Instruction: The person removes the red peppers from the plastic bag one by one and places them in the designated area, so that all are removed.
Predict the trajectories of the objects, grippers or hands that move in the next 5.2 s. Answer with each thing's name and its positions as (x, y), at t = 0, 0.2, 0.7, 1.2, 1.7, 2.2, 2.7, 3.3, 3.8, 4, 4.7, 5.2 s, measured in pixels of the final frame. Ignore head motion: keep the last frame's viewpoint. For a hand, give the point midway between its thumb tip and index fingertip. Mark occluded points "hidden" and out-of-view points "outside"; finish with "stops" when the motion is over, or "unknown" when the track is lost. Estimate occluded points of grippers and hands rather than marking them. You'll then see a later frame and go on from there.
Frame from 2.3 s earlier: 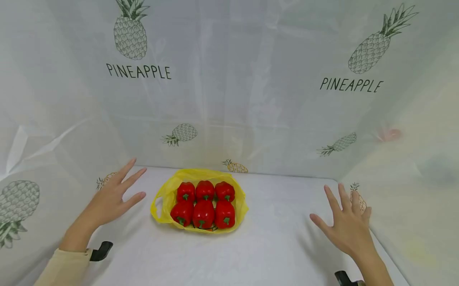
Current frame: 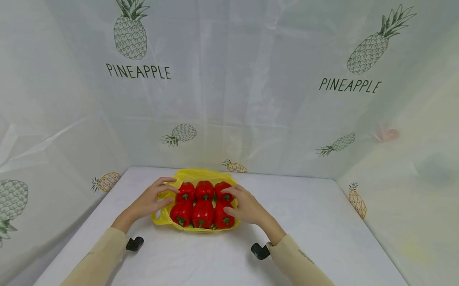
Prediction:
red bell pepper: (223, 214) (223, 214) (224, 213) (224, 214) (225, 214) (225, 214) (225, 213) (226, 210) (253, 195) (265, 192) (275, 189) (272, 190)
right hand: (223, 203) (222, 206) (221, 209) (219, 213) (219, 215) (219, 215) (217, 215) (221, 210) (251, 196) (263, 191) (275, 188) (271, 189)

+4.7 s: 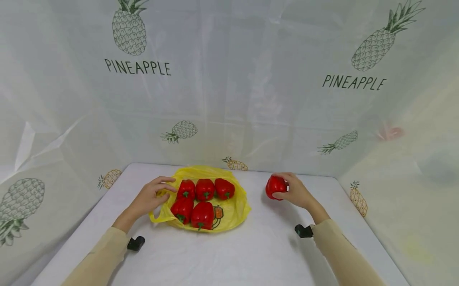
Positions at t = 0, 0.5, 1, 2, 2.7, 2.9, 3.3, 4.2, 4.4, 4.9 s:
right hand: (276, 187) (272, 188) (272, 190) (272, 188) (266, 181) (262, 181) (249, 186) (215, 203) (211, 205) (205, 211)

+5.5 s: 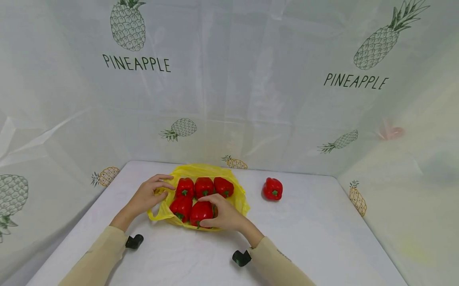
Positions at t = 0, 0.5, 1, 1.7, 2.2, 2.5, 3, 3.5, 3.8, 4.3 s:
red bell pepper: (202, 214) (202, 214) (202, 214) (208, 211) (219, 205) (228, 201) (245, 195) (268, 191) (280, 188) (293, 188)
right hand: (198, 215) (196, 217) (196, 217) (204, 211) (216, 205) (225, 201) (245, 195) (267, 192) (280, 189) (294, 189)

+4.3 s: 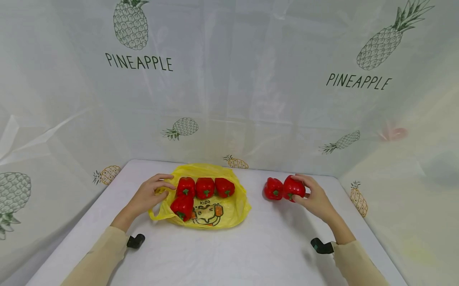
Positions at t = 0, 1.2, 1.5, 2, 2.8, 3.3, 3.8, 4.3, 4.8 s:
right hand: (295, 189) (300, 189) (299, 188) (295, 190) (297, 191) (297, 192) (289, 179) (238, 193) (205, 202)

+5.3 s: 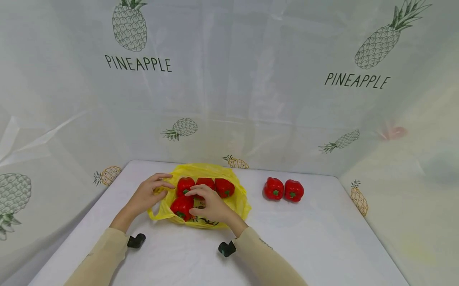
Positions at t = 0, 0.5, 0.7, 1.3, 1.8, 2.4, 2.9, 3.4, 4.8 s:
red bell pepper: (182, 207) (182, 207) (182, 206) (189, 208) (194, 204) (215, 197) (253, 193) (288, 188) (313, 194)
right hand: (186, 206) (178, 212) (178, 212) (186, 209) (192, 205) (215, 199) (256, 194) (294, 190) (319, 193)

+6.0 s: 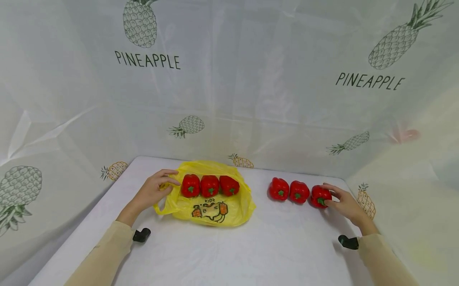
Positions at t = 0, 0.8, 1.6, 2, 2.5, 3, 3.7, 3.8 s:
right hand: (326, 195) (314, 180) (290, 182) (269, 188) (244, 193) (233, 192) (227, 186) (226, 185)

